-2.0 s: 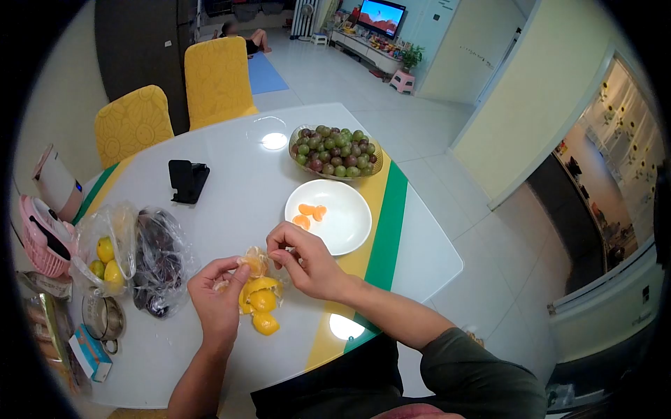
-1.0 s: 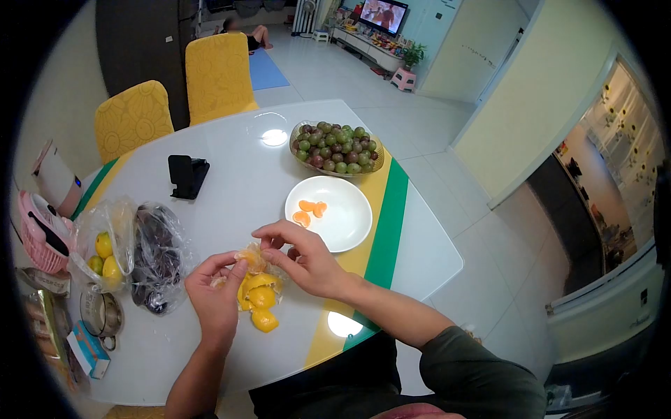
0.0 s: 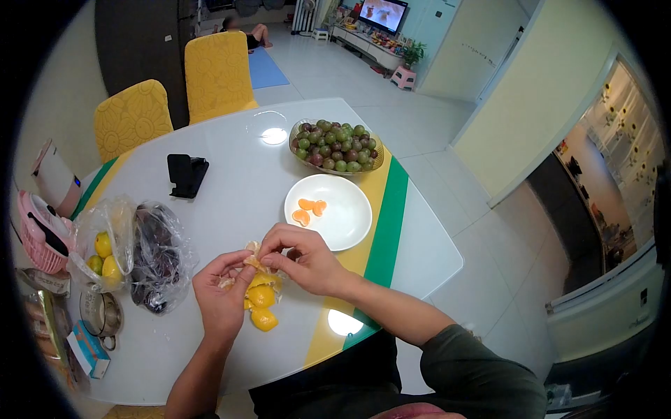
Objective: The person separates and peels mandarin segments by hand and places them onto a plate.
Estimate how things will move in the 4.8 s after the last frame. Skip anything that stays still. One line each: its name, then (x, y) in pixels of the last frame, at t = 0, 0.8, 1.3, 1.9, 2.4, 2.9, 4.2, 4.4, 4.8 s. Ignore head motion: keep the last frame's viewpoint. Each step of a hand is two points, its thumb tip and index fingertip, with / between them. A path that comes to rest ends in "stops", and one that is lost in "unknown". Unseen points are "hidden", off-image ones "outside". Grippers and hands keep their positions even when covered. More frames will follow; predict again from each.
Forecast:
peeled mandarin segment: (253, 261) (248, 259) (252, 260) (241, 253) (238, 252) (240, 250) (253, 263) (254, 263) (259, 268)
pithy mandarin piece: (226, 282) (219, 280) (225, 280) (215, 278) (212, 277) (213, 275) (224, 279) (226, 282) (229, 283)
left hand: (253, 267)/(250, 252) (244, 261)/(239, 251) (251, 265)/(248, 253) (237, 259)/(232, 247) (235, 257)/(228, 246) (234, 259)/(227, 246) (247, 268)/(246, 260) (253, 271)/(251, 261) (257, 273)/(255, 265)
right hand: (266, 260)/(264, 257) (266, 259)/(255, 243) (266, 261)/(259, 254) (266, 268)/(265, 264) (268, 287)/(258, 280) (271, 294)/(249, 270) (262, 265)/(255, 256) (264, 264)/(260, 258) (267, 262)/(268, 261)

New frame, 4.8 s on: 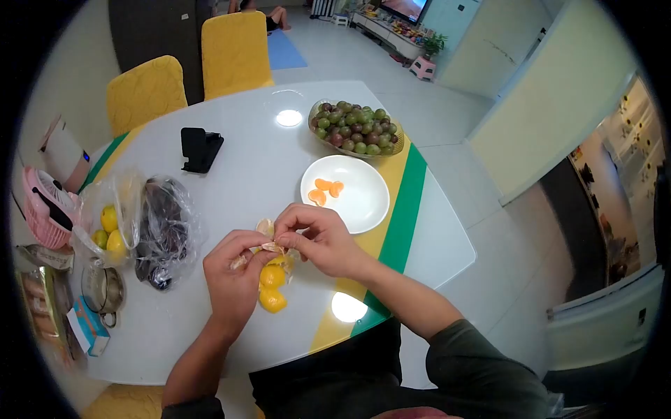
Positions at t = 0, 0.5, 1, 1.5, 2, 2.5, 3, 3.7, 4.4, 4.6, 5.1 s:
peeled mandarin segment: (272, 247) (258, 234) (253, 230) (254, 229) (258, 231) (269, 230) (270, 237) (271, 242) (276, 230) stops
pithy mandarin piece: (239, 261) (228, 257) (225, 255) (226, 255) (228, 256) (235, 260) (231, 262) (229, 259) (239, 264) stops
left hand: (270, 252)/(268, 243) (260, 242)/(252, 234) (252, 240)/(246, 229) (251, 237)/(248, 227) (253, 240)/(250, 231) (263, 240)/(260, 228) (258, 240)/(259, 234) (252, 239)/(251, 242) (273, 265)/(269, 246) (272, 261)/(274, 245) (268, 255)/(270, 241)
right hand: (281, 241)/(282, 239) (285, 238)/(285, 236) (276, 264)/(266, 255) (278, 255)/(268, 241) (275, 247)/(270, 223) (279, 238)/(270, 222) (280, 242)/(272, 230) (282, 244)/(273, 233) (290, 228)/(281, 222) stops

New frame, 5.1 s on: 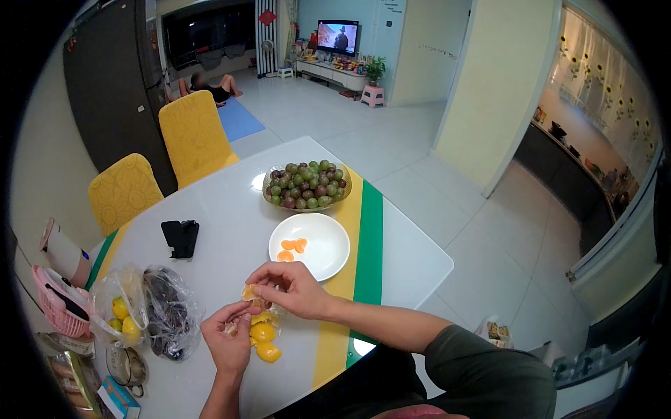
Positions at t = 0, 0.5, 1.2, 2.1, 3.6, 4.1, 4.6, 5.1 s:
left hand: (250, 314)/(248, 303) (258, 318)/(252, 305) (248, 306)/(240, 297) (244, 308)/(242, 303) (242, 305)/(234, 293) (247, 308)/(238, 298) (240, 303)/(233, 292) (237, 303)/(237, 298)
right hand: (257, 289)/(251, 285) (257, 290)/(251, 286) (254, 299)/(249, 295) (253, 299)/(258, 299) (254, 292)/(252, 289) (255, 294)/(253, 292) (255, 299)/(246, 282) (254, 298)/(249, 295)

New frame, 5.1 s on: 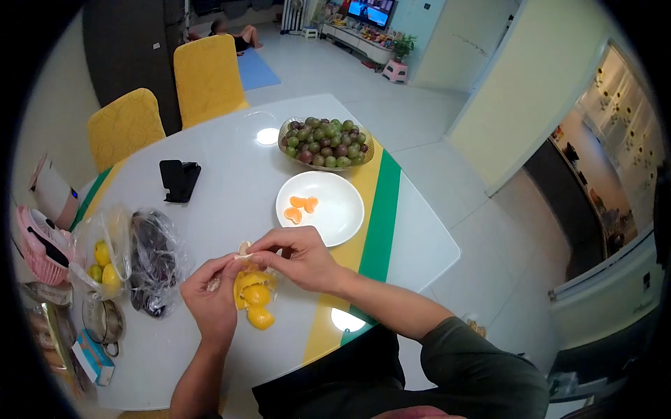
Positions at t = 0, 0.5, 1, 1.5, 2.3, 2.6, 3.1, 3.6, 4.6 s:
peeled mandarin segment: (243, 257) (242, 263) (246, 257) (244, 258) (233, 252) (242, 253) (244, 259) (252, 247) (242, 256)
pithy mandarin piece: (213, 284) (219, 286) (211, 284) (221, 284) (214, 279) (219, 280) (218, 280) (222, 273) (216, 284)
left hand: (237, 262)/(237, 255) (248, 268)/(244, 257) (236, 261)/(234, 254) (246, 265)/(244, 257) (228, 255)/(231, 246) (239, 259)/(243, 254) (242, 261)/(247, 263) (252, 260)/(244, 251) (244, 262)/(236, 255)
right hand: (258, 257)/(252, 253) (256, 262)/(253, 259) (258, 255)/(256, 253) (256, 257)/(257, 253) (258, 252)/(251, 248) (253, 256)/(249, 248) (251, 262)/(248, 256) (259, 239)/(256, 242) (257, 253)/(254, 254)

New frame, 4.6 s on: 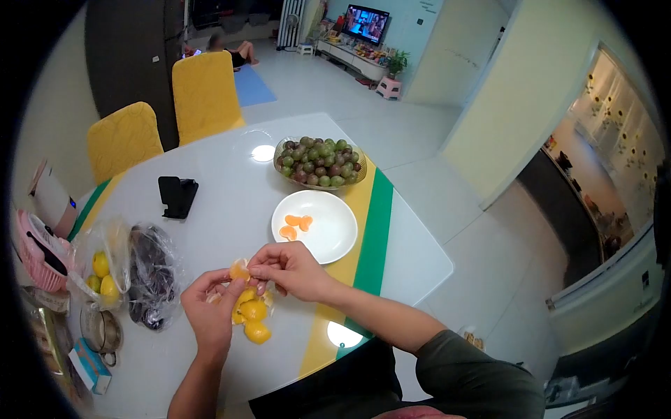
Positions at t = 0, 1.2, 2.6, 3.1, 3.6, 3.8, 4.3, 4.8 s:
peeled mandarin segment: (239, 272) (236, 270) (223, 267) (238, 272) (243, 276) (243, 277) (242, 278) (243, 283)
left hand: (241, 278)/(234, 272) (238, 279)/(231, 271) (222, 274)/(217, 265) (238, 283)/(231, 271) (240, 284)/(233, 274) (236, 282)/(232, 277) (233, 278)/(233, 271) (231, 278)/(233, 278)
right hand: (254, 269)/(250, 271) (256, 270)/(256, 272) (254, 289)/(241, 268) (250, 277)/(240, 261) (252, 274)/(244, 272) (251, 277)/(243, 272) (251, 282)/(242, 268) (251, 290)/(242, 274)

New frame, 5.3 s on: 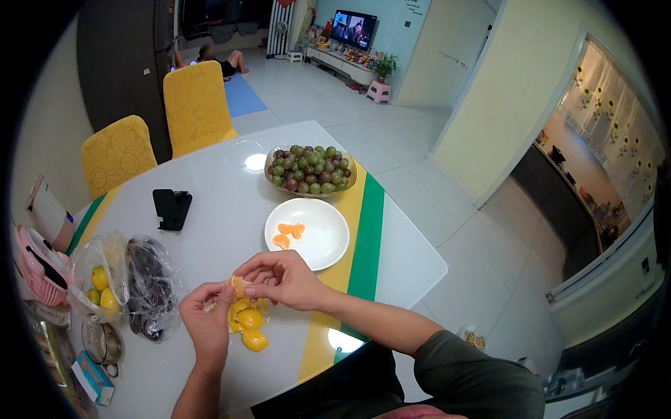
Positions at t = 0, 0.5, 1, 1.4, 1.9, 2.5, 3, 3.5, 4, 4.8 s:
peeled mandarin segment: (238, 286) (238, 291) (285, 214) (284, 226) (275, 229) stops
peeled mandarin segment: (298, 230) (298, 230) (298, 230) (298, 230) (297, 230) (297, 229) (299, 226) (291, 223) (290, 225) (278, 217)
left hand: (231, 286)/(231, 287) (221, 283)/(223, 290) stops
right hand: (246, 292)/(237, 274) (247, 297)/(237, 279) (294, 215)/(296, 210) (297, 227)/(297, 218) (291, 237)/(286, 230) (303, 233)/(298, 220) (301, 232)/(300, 220) (295, 230)/(290, 218) (296, 228)/(288, 218) (290, 227)/(282, 219)

